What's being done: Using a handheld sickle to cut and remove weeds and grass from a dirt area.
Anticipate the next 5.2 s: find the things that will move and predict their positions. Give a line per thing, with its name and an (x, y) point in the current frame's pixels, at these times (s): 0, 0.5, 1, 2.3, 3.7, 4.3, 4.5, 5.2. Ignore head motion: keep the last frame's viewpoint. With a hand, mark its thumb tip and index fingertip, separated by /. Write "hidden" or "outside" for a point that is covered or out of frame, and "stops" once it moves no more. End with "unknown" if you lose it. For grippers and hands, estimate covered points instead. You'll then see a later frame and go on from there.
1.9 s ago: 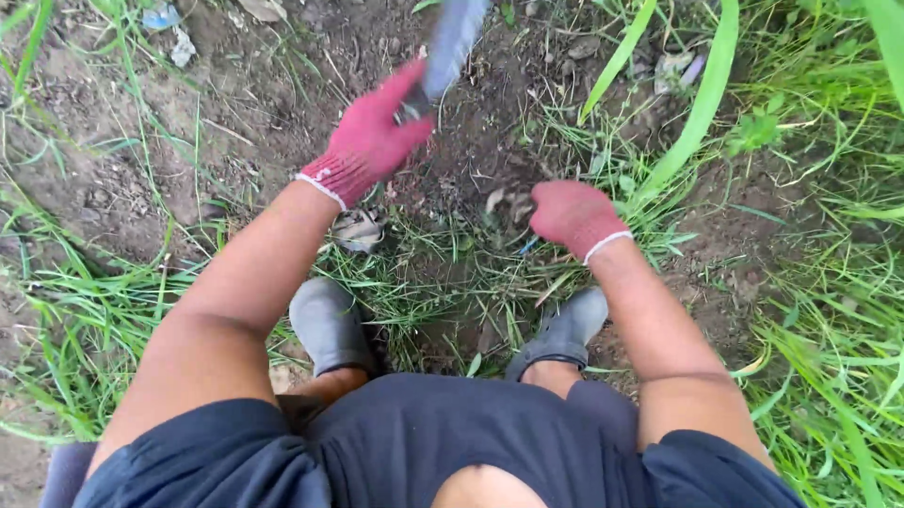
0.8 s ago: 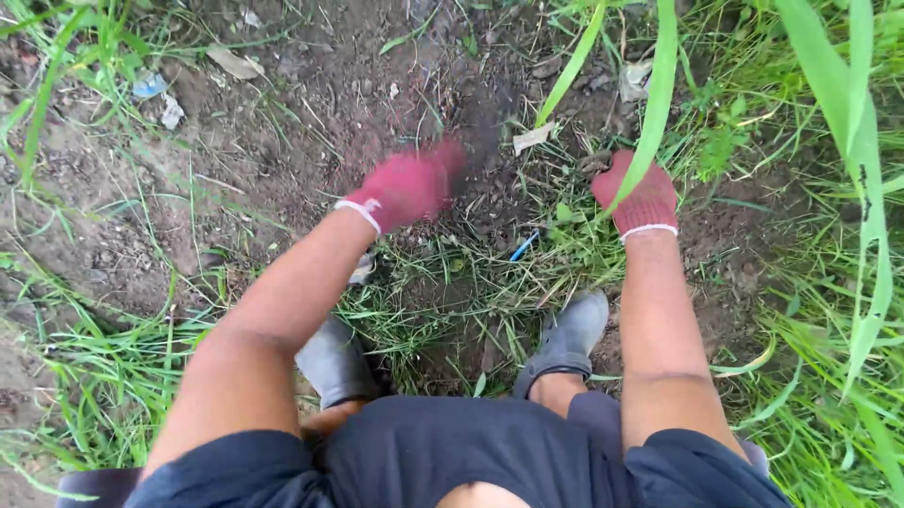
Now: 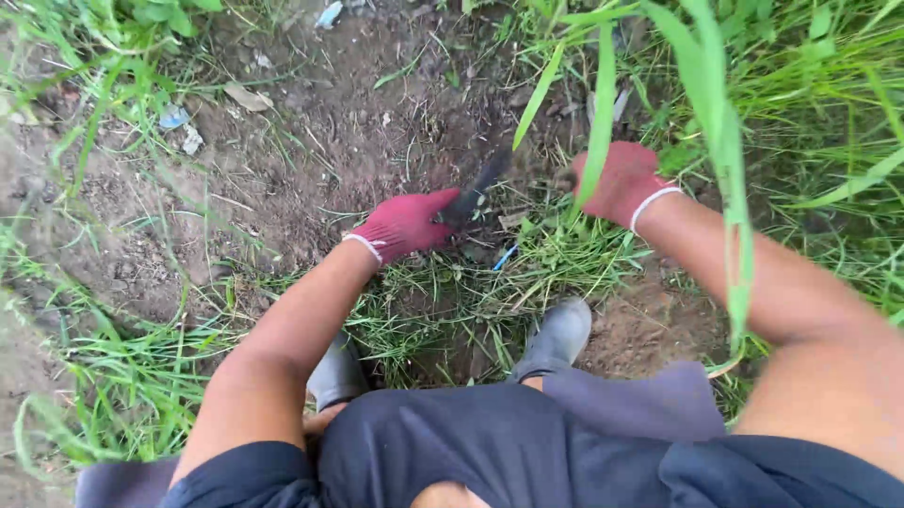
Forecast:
curved sickle blade: (477, 189) (443, 115) (531, 50) (565, 71) (483, 17) (541, 88) (549, 84) (614, 23)
crumpled off-white wrapper: (596, 107) (596, 107) (596, 107) (596, 107) (596, 107) (581, 158) (613, 165) (613, 165)
left hand: (452, 232)/(456, 186) (436, 178)/(422, 130) (492, 91)/(513, 51) (539, 104)/(527, 58) (510, 115)/(495, 66) (529, 158)/(512, 107) (539, 155)/(517, 104) (589, 112)/(588, 52)
right hand: (587, 184)/(590, 179) (536, 26)/(533, 9) (584, 74)/(582, 68) (591, 148)/(594, 142) (614, 165)/(601, 153) (591, 131)/(591, 127) (636, 39)/(647, 21) (673, 112)/(667, 107)

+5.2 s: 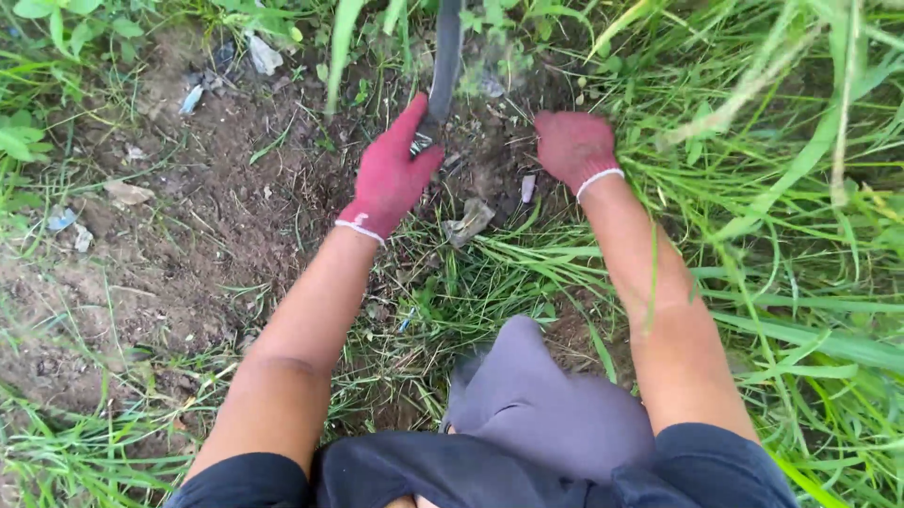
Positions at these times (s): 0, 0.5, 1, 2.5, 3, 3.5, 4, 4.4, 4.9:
curved sickle blade: (444, 73) (501, 142) (513, 119) (558, 60) (547, 114) (555, 156) (553, 124) (546, 174) (573, 137)
bunch of long grass: (692, 176) (692, 176) (692, 176) (690, 229) (677, 244) (666, 271) (681, 297) (681, 297) (676, 312)
left hand: (442, 164)/(426, 105) (449, 176)/(481, 140) (476, 175)/(488, 127) (502, 140)/(521, 104) (490, 143)/(520, 109) (509, 153)/(545, 125) (497, 168)/(518, 125) (500, 186)/(526, 140) (510, 201)/(534, 154)
right hand: (552, 139)/(550, 133) (558, 176)/(558, 173) (554, 154)/(554, 130) (577, 202)/(575, 196) (567, 210)/(564, 207) (567, 263)/(565, 266) (583, 217)/(592, 156) (583, 215)/(584, 209) (586, 234)/(584, 222)

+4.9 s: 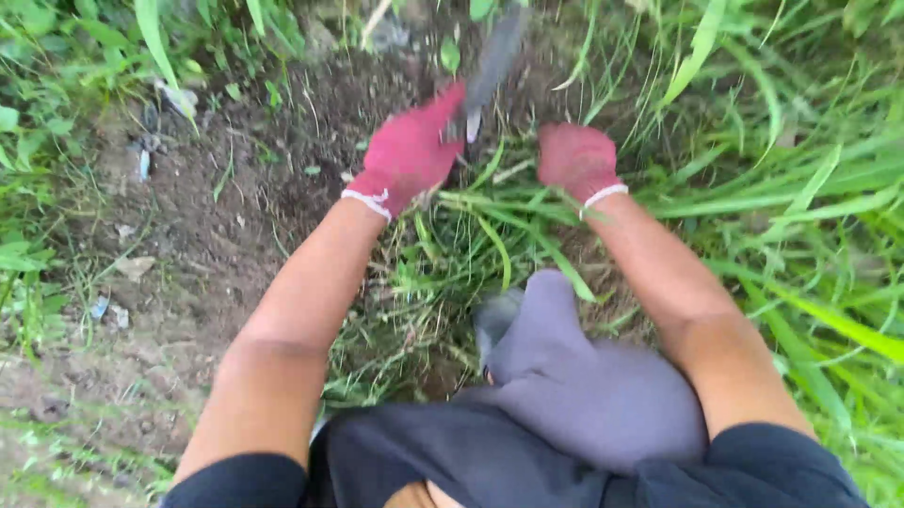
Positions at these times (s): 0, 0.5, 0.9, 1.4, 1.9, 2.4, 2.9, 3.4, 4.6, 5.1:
curved sickle blade: (492, 68) (504, 142) (432, 153) (188, 292) (110, 400) outside (198, 384) (182, 381) (27, 403) (32, 417)
bunch of long grass: (657, 205) (645, 252) (566, 255) (280, 360) outside stops
crumpled off-white wrapper: hidden hidden (425, 196) (373, 208) (373, 208) (373, 208) (373, 208) (373, 208) (373, 208) hidden
left hand: (455, 156)/(462, 100) (456, 178)/(474, 132) (394, 216)/(401, 169) (212, 355)/(183, 312) (158, 448)/(121, 431) (163, 506)/outside (220, 426)/(197, 404) (210, 421)/(182, 399) (67, 415)/(42, 420) (78, 411)/(68, 421)
right hand: (554, 156)/(551, 145) (549, 226)/(547, 217) (501, 282)/(473, 218) (347, 279)/(351, 255) (232, 366)/(186, 319) (305, 293)/(272, 258) (362, 229)/(362, 221) (369, 195)/(380, 186) (219, 395)/(193, 379) (116, 373)/(107, 364)

